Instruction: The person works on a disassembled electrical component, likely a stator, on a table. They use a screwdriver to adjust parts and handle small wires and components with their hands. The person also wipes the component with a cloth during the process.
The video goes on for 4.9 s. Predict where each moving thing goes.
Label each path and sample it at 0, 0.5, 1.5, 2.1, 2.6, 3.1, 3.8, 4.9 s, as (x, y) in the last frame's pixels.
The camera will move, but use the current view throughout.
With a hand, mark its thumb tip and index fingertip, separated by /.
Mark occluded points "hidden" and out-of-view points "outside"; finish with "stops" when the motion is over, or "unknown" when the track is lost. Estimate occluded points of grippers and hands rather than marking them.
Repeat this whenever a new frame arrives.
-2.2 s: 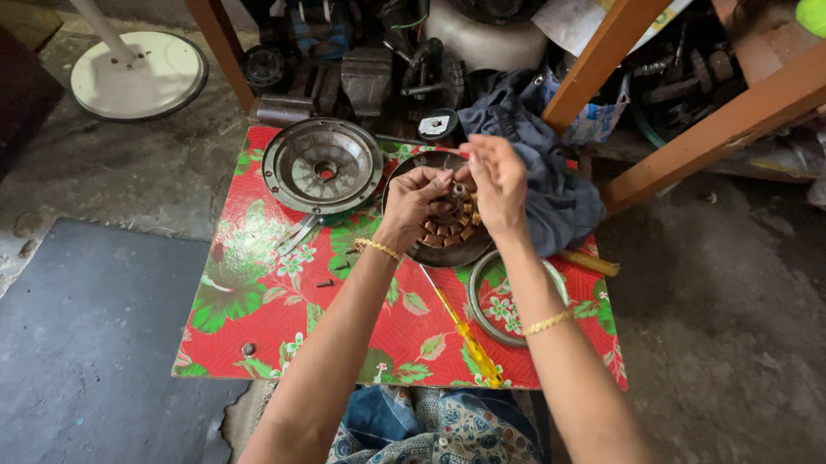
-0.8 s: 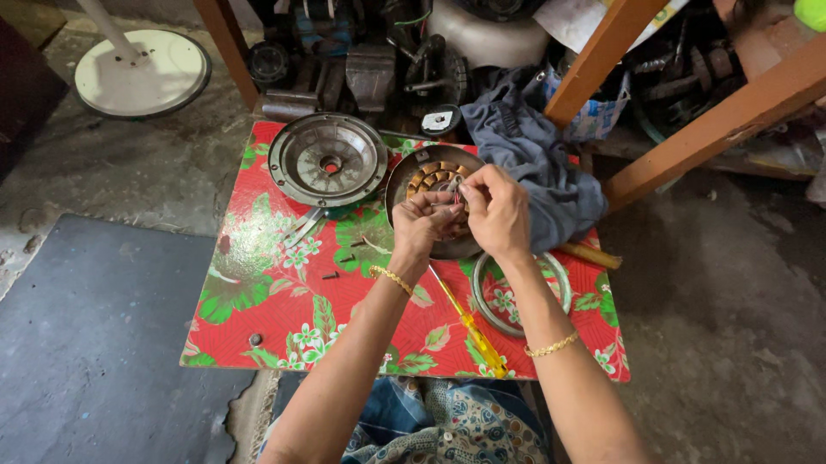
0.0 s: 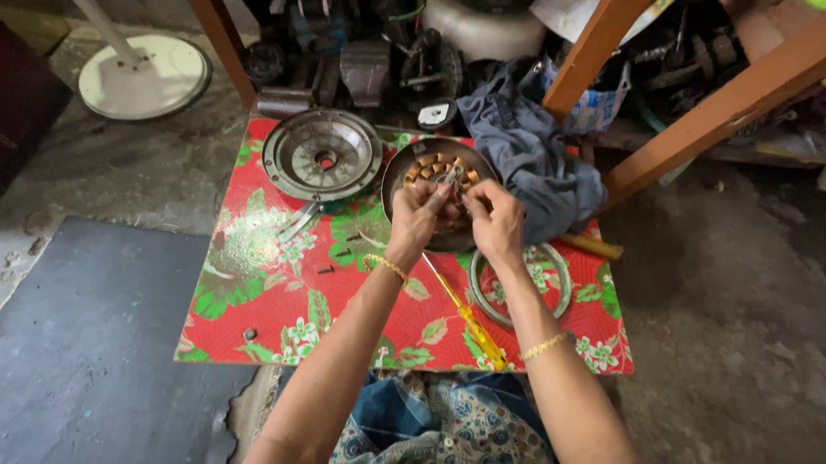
right hand: (466, 195)/(472, 198) (474, 194)/(478, 200) (462, 199)/(466, 192) (470, 192)/(473, 192) (468, 193)/(467, 195) (462, 213)/(473, 192) (466, 192)/(473, 194) (468, 209)/(474, 198)

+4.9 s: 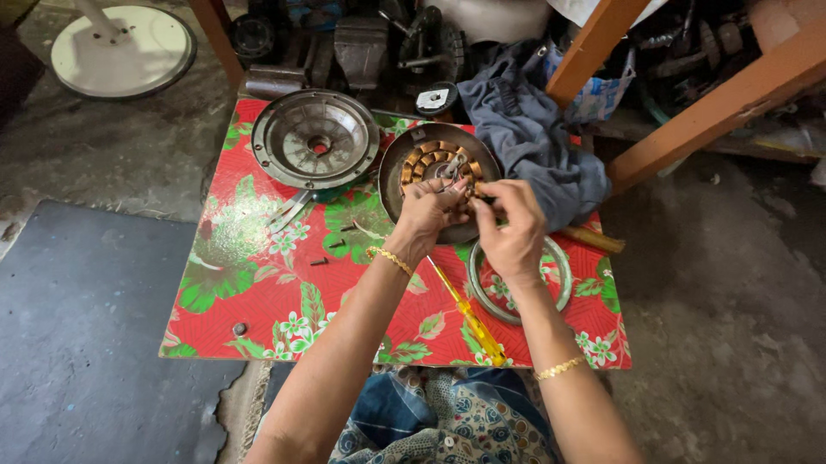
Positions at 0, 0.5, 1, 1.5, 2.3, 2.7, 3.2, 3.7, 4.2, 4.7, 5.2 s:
right hand: (478, 201)/(486, 189) (471, 187)/(477, 187) (475, 188)/(481, 201) (479, 198)/(482, 182) (475, 184)/(477, 196) (473, 198)/(481, 185) (474, 190)/(480, 194) (495, 181)/(489, 196) (477, 187)/(481, 198) (472, 198)/(479, 185) (478, 184)/(478, 200)

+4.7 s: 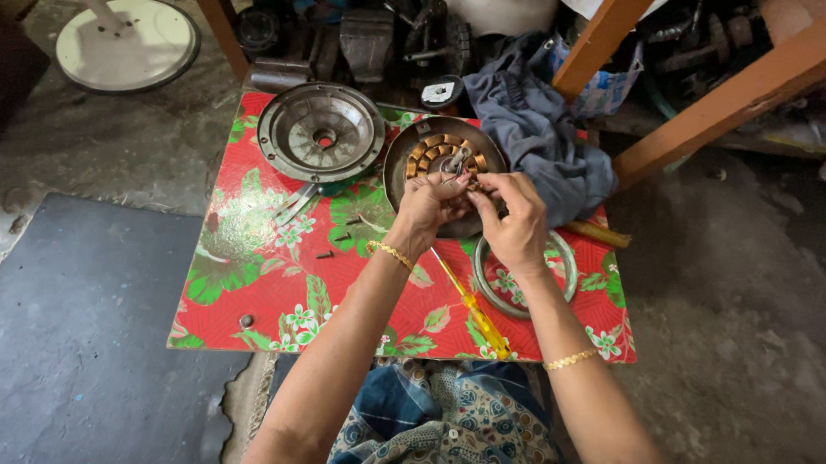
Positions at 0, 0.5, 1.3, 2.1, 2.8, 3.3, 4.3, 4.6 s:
left hand: (463, 179)/(465, 183) (467, 178)/(466, 183) (397, 199)/(376, 162) (402, 195)/(378, 160) (397, 199)/(378, 162) (396, 197)/(376, 162) (403, 190)/(378, 153) (405, 193)/(376, 157)
right hand: (474, 192)/(481, 179) (481, 179)/(480, 195) (465, 171)/(469, 165) (465, 148)/(467, 143) (450, 180)/(460, 156) (457, 137)/(473, 145) (420, 178)/(438, 148) (437, 149)/(447, 146)

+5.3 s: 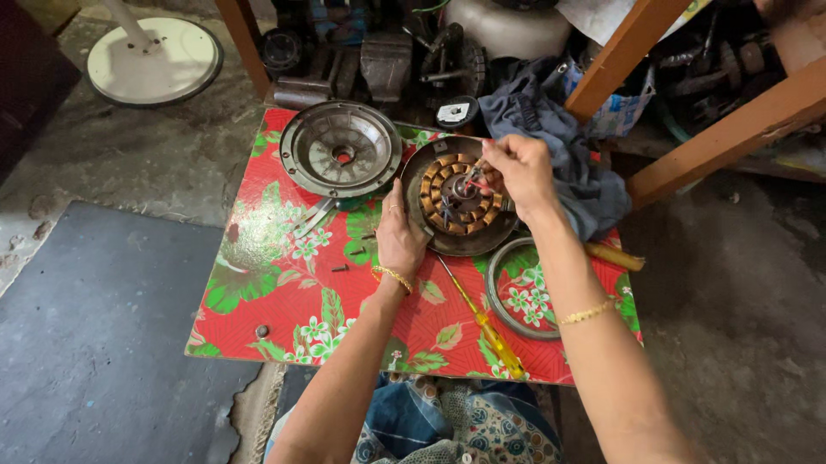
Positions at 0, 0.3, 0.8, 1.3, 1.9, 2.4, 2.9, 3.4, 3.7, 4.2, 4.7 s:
right hand: (483, 140)/(483, 155) (456, 209)/(463, 163) (480, 157)/(489, 162) (470, 189)/(490, 163) (481, 161)/(479, 142) (476, 162)/(473, 164) (464, 177)/(473, 154) (462, 164)/(468, 165) (470, 161)/(464, 164) (488, 158)/(476, 160) (484, 148)/(483, 153)

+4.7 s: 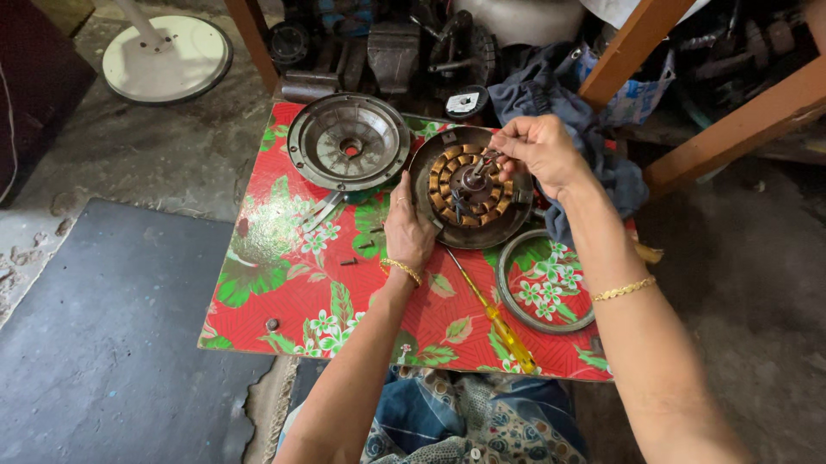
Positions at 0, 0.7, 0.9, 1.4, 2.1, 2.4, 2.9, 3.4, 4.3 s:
right hand: (492, 138)/(491, 143) (539, 174)/(539, 171) (532, 175)/(541, 172) (538, 165)/(547, 165) (549, 152)/(567, 157) (466, 214)/(470, 191) (436, 213)/(467, 162) (455, 230)/(473, 172) (469, 218)/(492, 172)

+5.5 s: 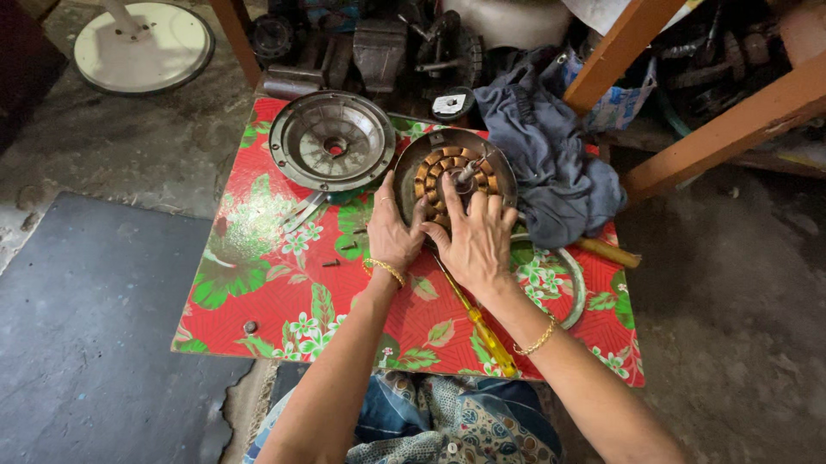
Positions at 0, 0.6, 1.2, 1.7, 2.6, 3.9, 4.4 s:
right hand: (422, 225)/(446, 174) (447, 239)/(462, 188) (457, 211)/(472, 179) (464, 220)/(483, 182) (458, 210)/(483, 174) (474, 207)/(475, 182) (448, 232)/(468, 185)

